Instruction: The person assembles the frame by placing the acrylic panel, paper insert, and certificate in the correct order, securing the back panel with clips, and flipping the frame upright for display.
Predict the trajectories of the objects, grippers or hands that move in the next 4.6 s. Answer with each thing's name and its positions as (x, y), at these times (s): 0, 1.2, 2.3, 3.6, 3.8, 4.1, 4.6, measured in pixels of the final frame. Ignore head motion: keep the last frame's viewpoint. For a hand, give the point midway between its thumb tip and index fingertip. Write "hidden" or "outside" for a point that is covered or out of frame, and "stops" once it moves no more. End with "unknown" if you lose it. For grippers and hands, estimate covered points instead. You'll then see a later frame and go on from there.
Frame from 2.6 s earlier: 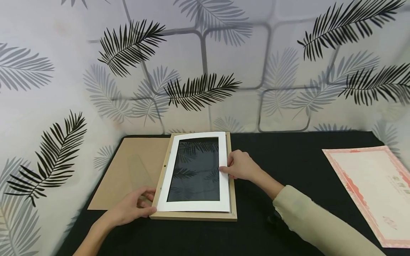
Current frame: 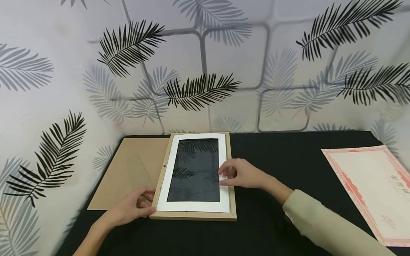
right hand: (219, 175) (221, 140) (221, 147) (252, 160) (259, 160) (269, 162) (284, 165)

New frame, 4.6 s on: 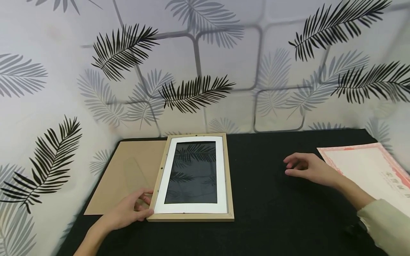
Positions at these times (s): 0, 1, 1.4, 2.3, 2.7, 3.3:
right hand: (280, 164) (322, 169) (330, 171) (344, 182) (350, 198) (357, 216)

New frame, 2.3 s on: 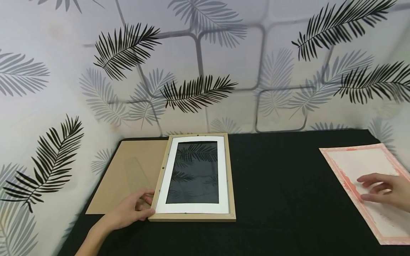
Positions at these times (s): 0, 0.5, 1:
right hand: (347, 183) (352, 199) (359, 217)

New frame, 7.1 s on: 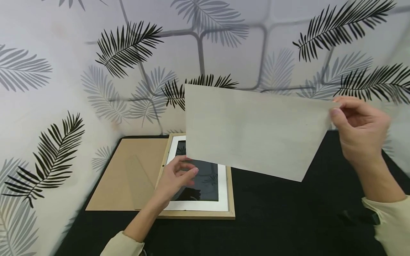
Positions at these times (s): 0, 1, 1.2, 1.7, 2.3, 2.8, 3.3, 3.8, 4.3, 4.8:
red-bordered certificate with white back: (256, 131) (241, 133) (238, 133) (223, 124) (213, 128) (221, 136) (231, 122) (219, 137) (212, 155) (207, 169)
left hand: (196, 161) (188, 154) (186, 153) (175, 147) (163, 139) (168, 139) (179, 145) (191, 157) (182, 163) (178, 169)
right hand: (323, 110) (309, 132) (307, 137) (302, 136) (291, 121) (256, 139) (261, 134) (246, 147) (237, 162) (234, 169)

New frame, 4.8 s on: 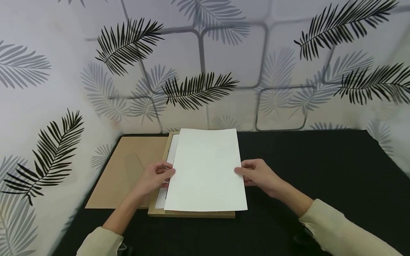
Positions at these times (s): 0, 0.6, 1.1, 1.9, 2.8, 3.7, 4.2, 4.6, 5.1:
red-bordered certificate with white back: (207, 168) (201, 170) (197, 169) stops
left hand: (178, 167) (173, 172) (166, 179) (164, 184) stops
right hand: (234, 168) (229, 168) (226, 169) (221, 170) (228, 172) (224, 154) (219, 138) (218, 139) (217, 143)

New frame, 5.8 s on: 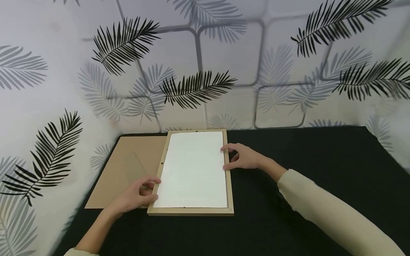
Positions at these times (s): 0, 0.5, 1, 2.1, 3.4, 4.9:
left hand: (165, 185) (151, 185) (119, 187) (103, 195) stops

